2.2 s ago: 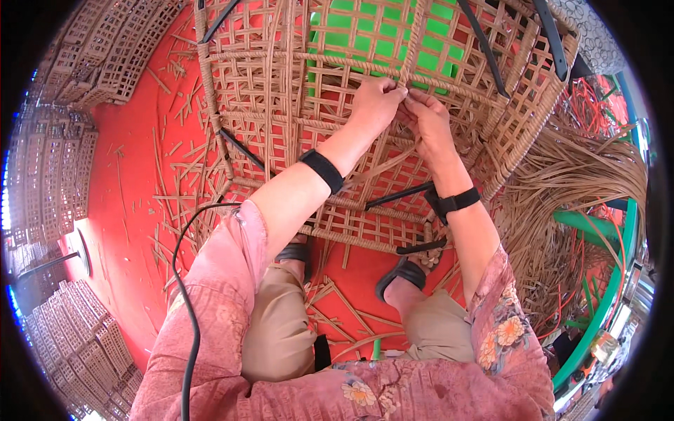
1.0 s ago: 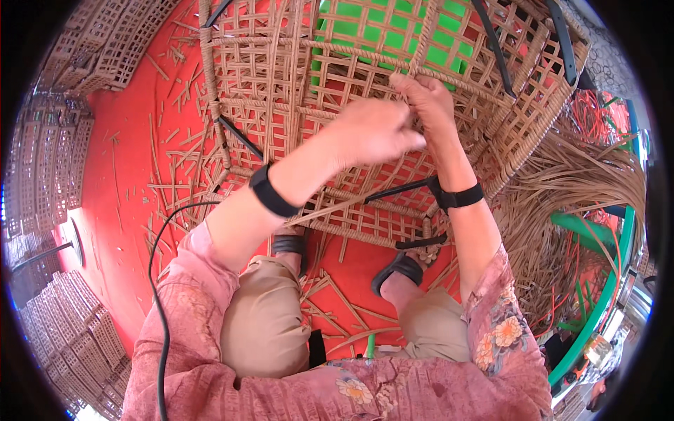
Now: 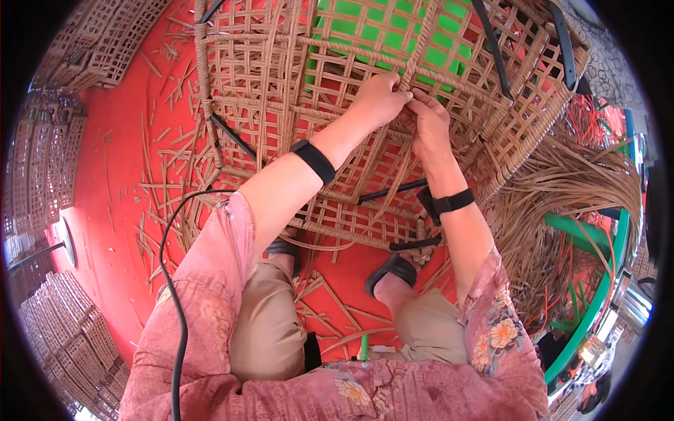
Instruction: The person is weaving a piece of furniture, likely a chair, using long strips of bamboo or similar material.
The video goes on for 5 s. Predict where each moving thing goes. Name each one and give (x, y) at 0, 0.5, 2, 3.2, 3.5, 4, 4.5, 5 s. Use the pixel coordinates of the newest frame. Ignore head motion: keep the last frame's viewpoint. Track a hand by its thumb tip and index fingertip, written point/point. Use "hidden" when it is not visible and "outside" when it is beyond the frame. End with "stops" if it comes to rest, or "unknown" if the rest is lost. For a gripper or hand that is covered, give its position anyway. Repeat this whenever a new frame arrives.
long tan weaving strip: (388, 202) (391, 232) (374, 227) (380, 208) (368, 208) (408, 208) (323, 262) (392, 238)
left hand: (406, 93)/(396, 93) (404, 95)/(395, 93) (397, 90)/(388, 86) (384, 102)/(388, 94) (378, 101)/(377, 93) (376, 349)/(392, 328) (416, 132)/(405, 125) (397, 105)/(391, 100)
right hand: (410, 98)/(407, 90) (413, 98)/(413, 93) (406, 102)/(405, 85) (403, 110)/(406, 91) (402, 107)/(402, 91) (391, 108)/(402, 92) (406, 106)/(403, 90) (413, 109)/(409, 91)

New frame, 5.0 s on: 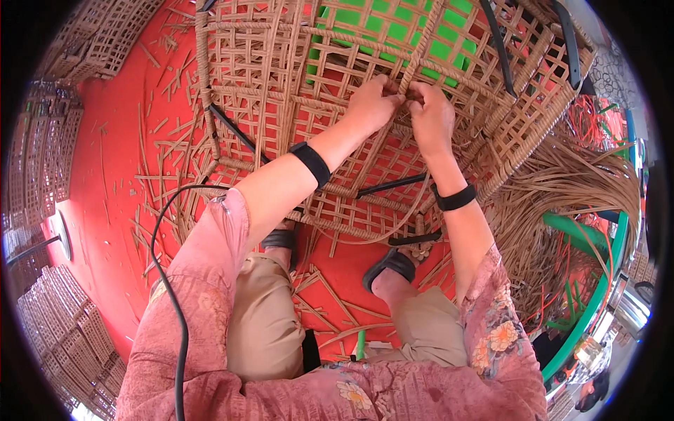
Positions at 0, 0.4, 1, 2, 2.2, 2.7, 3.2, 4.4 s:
long tan weaving strip: (392, 233) (388, 236) (381, 203) (384, 200) (377, 204) (423, 175) (364, 176) (380, 196)
left hand: (399, 98)/(393, 93) (398, 95)/(391, 90) (357, 109)/(354, 103) (381, 109)/(371, 113) (398, 164)/(389, 165) (424, 267)/(403, 250) (399, 107)/(391, 98) (362, 157)/(357, 151)
right hand: (416, 102)/(413, 85) (410, 101)/(411, 83) (400, 102)/(404, 81) (404, 103)/(398, 88) (387, 97)/(395, 92) (402, 109)/(403, 97) (403, 111)/(402, 100) (394, 106)/(401, 98)

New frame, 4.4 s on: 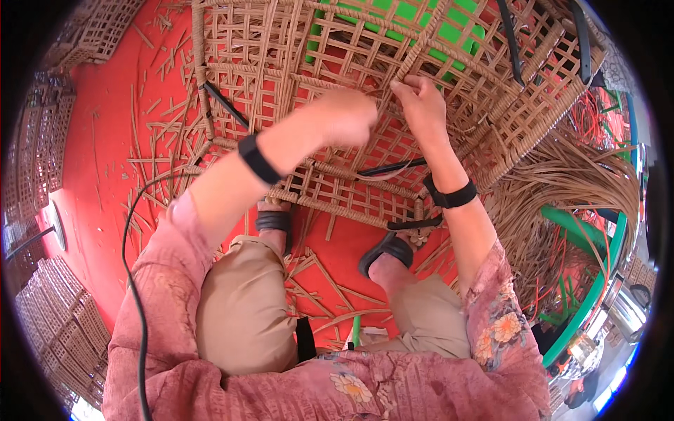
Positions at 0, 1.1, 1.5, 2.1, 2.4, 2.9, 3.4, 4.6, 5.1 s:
long tan weaving strip: (379, 178) (417, 163) (421, 164) (426, 170) (429, 170) (430, 164) (429, 169) stops
left hand: (361, 137)/(356, 131) (389, 90)/(382, 80) (390, 99)/(376, 94) (377, 99)/(377, 97) (378, 101)/(377, 95) (379, 94)/(379, 86) (361, 153)/(361, 140) (367, 134)/(366, 126) (358, 159)/(359, 148)
right hand: (396, 86)/(403, 79) (400, 92)/(394, 87) (401, 92)/(396, 85) (401, 98)/(397, 90) stops

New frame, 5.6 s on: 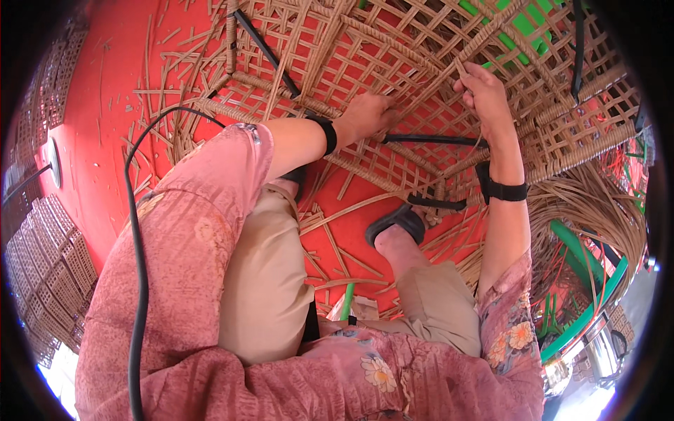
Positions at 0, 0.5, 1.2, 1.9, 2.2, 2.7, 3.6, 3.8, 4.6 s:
long tan weaving strip: (469, 155) (468, 155) (470, 158) (462, 171) (463, 168) (465, 164) (469, 163) (470, 164) (470, 155)
left hand: (395, 115)/(390, 110) (400, 109)/(398, 109) (413, 94)/(411, 93) (429, 89)/(416, 78) (428, 86)/(422, 77) (431, 87)/(436, 82) (431, 84)/(438, 79) (438, 81)/(438, 77) (398, 108)/(404, 102)

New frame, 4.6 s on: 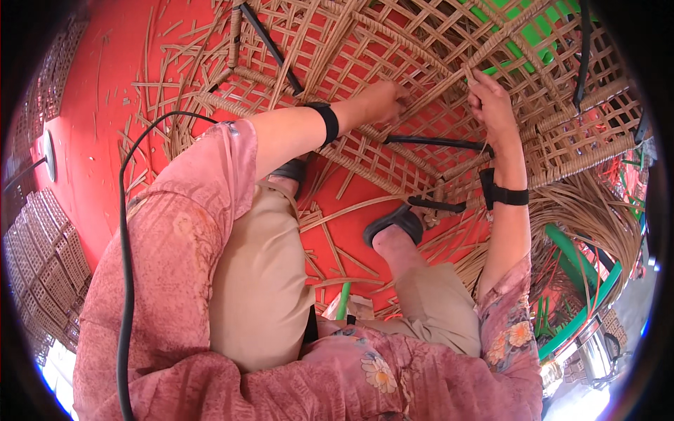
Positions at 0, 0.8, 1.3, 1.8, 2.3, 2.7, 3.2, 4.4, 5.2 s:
long tan weaving strip: (472, 160) (472, 161) (473, 163) (473, 164) (473, 163) (472, 164) (470, 162) (397, 102) (389, 103)
left hand: (401, 110)/(407, 104) (389, 123)/(393, 110) (388, 122)/(389, 114) (382, 130)/(377, 127) (407, 117)/(404, 110) (429, 92)/(430, 84) (439, 86)/(441, 86) stops

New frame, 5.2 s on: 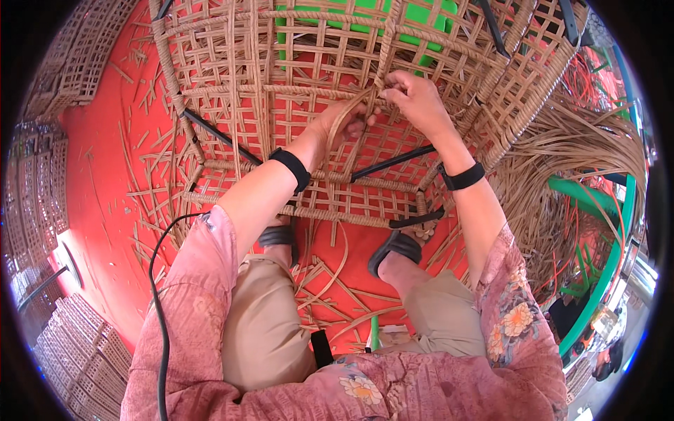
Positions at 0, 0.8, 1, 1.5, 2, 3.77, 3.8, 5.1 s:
long tan weaving strip: (331, 147) (338, 160) (340, 160) (345, 170) (358, 188) (390, 230) stops
left hand: (367, 111)/(377, 108) (376, 101)/(381, 104) (376, 100)/(382, 107) (367, 101)/(379, 109) (378, 105)/(382, 111) (381, 98)/(389, 103) (380, 99)/(387, 103) (379, 81)/(388, 99)
right hand: (386, 91)/(388, 84) (388, 91)/(390, 83) (386, 90)/(388, 82) (345, 112)/(373, 117) (366, 111)/(361, 114) (410, 104)/(408, 102) (408, 104)/(406, 101) (399, 90)/(412, 95)

